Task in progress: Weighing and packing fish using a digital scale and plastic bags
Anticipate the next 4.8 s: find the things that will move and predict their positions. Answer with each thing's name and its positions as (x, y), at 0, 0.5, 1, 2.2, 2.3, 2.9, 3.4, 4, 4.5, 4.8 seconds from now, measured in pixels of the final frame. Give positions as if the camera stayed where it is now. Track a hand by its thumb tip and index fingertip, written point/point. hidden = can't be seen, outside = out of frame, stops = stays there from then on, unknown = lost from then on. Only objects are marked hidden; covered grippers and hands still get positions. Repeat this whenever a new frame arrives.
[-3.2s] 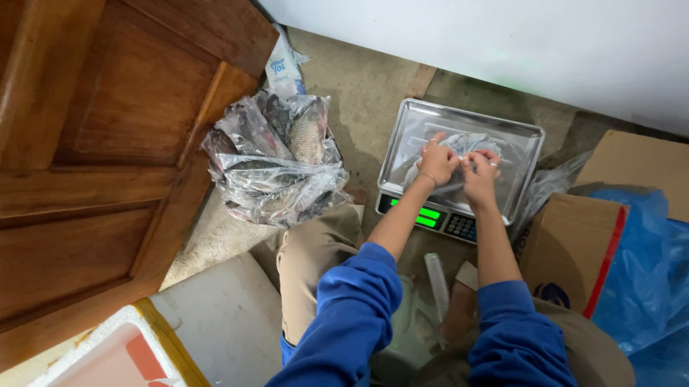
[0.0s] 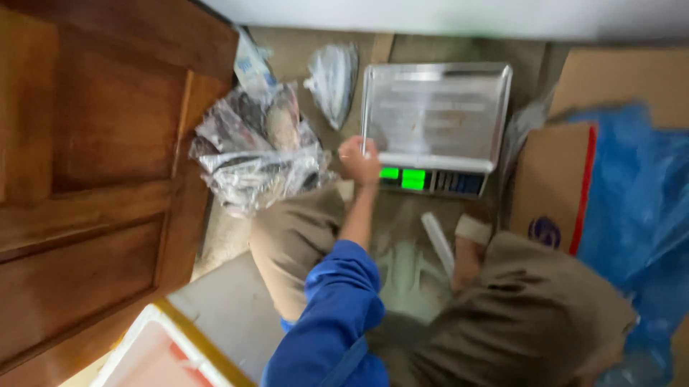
roll of clear plastic bags: (439, 244) (436, 251) (441, 191) (404, 225) (401, 216) (432, 215) (428, 259) (433, 197) (439, 191) (460, 204)
clear plastic bag: hidden hidden hidden hidden hidden hidden (486, 95) (284, 173) (299, 170) (316, 170)
left hand: (366, 142)/(366, 143) (440, 232)/(425, 237) (434, 171)/(415, 148) (412, 152)/(398, 130) (417, 157)/(393, 130) (424, 179)/(418, 167) (489, 160)/(497, 143) (131, 146)/(130, 143) (164, 152)/(162, 158) (183, 149)/(181, 154)

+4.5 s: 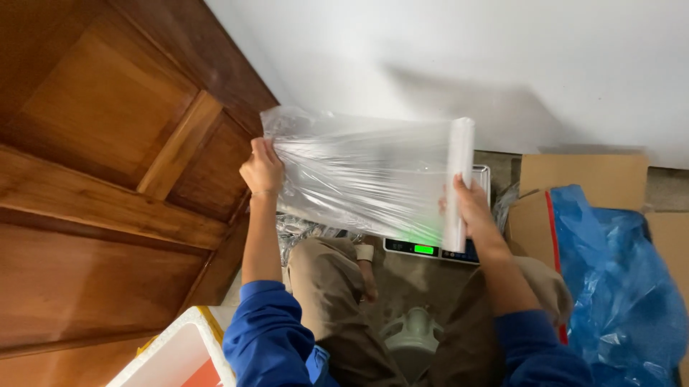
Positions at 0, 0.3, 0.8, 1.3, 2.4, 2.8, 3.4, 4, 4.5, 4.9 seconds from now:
roll of clear plastic bags: (459, 185) (475, 183) (535, 188) (469, 243) (495, 336) stops
clear plastic bag: (355, 172) (368, 172) (330, 175) (331, 217) (463, 241) (544, 202) (516, 200) (495, 227) (485, 232) (479, 188)
left hand: (270, 140)/(266, 145) (280, 144)/(276, 147) (269, 143)/(280, 157) (316, 157)/(301, 164) (507, 206)/(490, 200) (512, 199)/(515, 198) (464, 182)/(473, 172) (464, 196)/(460, 191) (435, 181)/(442, 173) (460, 204)/(456, 157)
right hand: (457, 173)/(454, 178) (464, 175)/(470, 172) (501, 178)/(521, 179) (463, 233)/(466, 239) (529, 223)/(540, 209) (517, 213)/(551, 203) (539, 210)/(620, 194) (475, 213)/(475, 210) (506, 213)/(499, 203) (513, 213)/(501, 199)

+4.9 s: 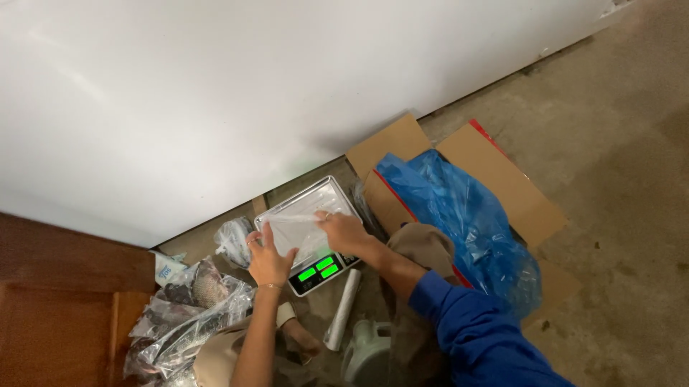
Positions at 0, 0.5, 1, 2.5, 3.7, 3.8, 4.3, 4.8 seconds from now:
clear plastic bag: (298, 231) (331, 205) (451, 154) (579, 198) (619, 309) (621, 308) (614, 332) (641, 339)
large blue plastic liner bag: (463, 220) (463, 220) (463, 220) (457, 218) (475, 263) stops
left hand: (296, 251)/(266, 224) (308, 210)/(308, 202) (405, 196)/(423, 171) (384, 273)/(389, 258) (456, 256)/(455, 256) (467, 262)/(463, 265) (481, 285)/(478, 280) (447, 236)/(433, 224)
right hand: (330, 229)/(319, 226) (359, 186)/(356, 187) (473, 214)/(484, 193) (565, 177)/(560, 175) (537, 336)/(617, 339) (536, 333)/(618, 341) (584, 384)/outside outside

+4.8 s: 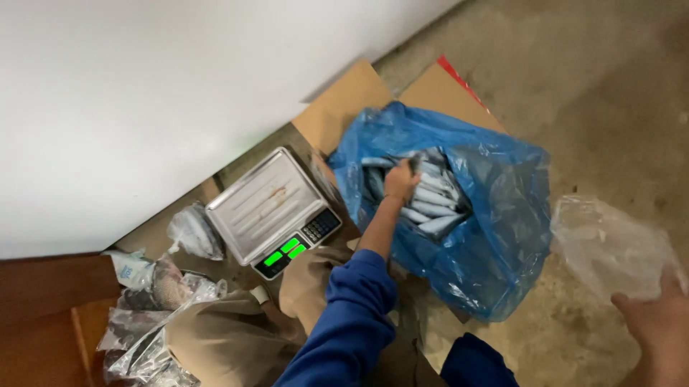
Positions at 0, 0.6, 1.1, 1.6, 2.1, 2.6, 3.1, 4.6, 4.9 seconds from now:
clear plastic bag: (611, 247) (526, 140) (322, 150) (275, 180) (303, 187) (314, 215) (283, 239) (253, 216) (247, 224)
silver mackerel: (411, 167) (303, 142) (300, 154) (315, 160) (328, 200) (326, 227) hidden (259, 207) (248, 211)
left hand: (421, 171)/(406, 160) (293, 157)/(274, 139) (307, 171)/(272, 141) (322, 174)/(307, 152) (308, 195)/(307, 180) (290, 226)/(297, 217) (284, 238)/(283, 222) (259, 229)/(257, 212) (255, 247)/(246, 230)
right hand: (621, 299)/(677, 271) (470, 175)/(463, 98) (337, 175)/(293, 95) (308, 192)/(248, 135) (302, 194)/(261, 148) (254, 240)/(232, 239) (261, 278)/(265, 277) (305, 203)/(309, 188) (309, 218)/(312, 206)

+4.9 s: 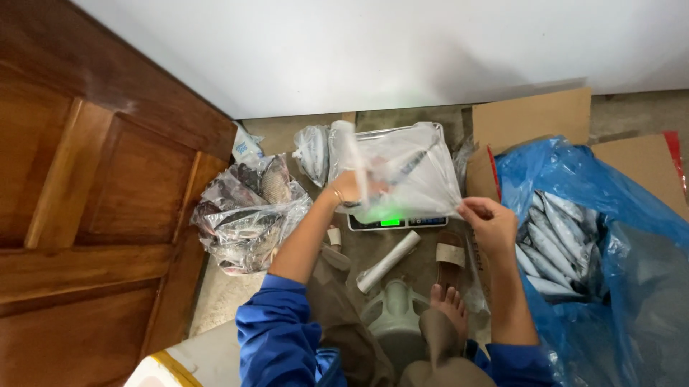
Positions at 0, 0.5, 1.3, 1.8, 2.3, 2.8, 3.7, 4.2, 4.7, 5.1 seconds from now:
clear plastic bag: (396, 172) (391, 165) (406, 158) (410, 174) (408, 168) stops
silver mackerel with yellowish tail: hidden hidden hidden hidden hidden (568, 234) (544, 253) (490, 206) (454, 198) (458, 196)
left hand: (388, 197)/(383, 175) (401, 179)/(393, 177) (397, 150)/(382, 151) (402, 157)/(396, 160) (433, 156)/(439, 152) (437, 218)/(448, 210) (458, 233)/(464, 219) (481, 219)/(481, 200) (458, 212)/(457, 199) (461, 214)/(457, 204)
right hand: (458, 209)/(468, 200) (409, 200)/(438, 175) (437, 165)/(429, 146) (435, 193)/(430, 165) (572, 246)/(575, 240) (561, 244)/(580, 237) (536, 259)/(533, 264) (480, 228)/(484, 220) (456, 227)/(458, 219) (458, 225)/(470, 216)

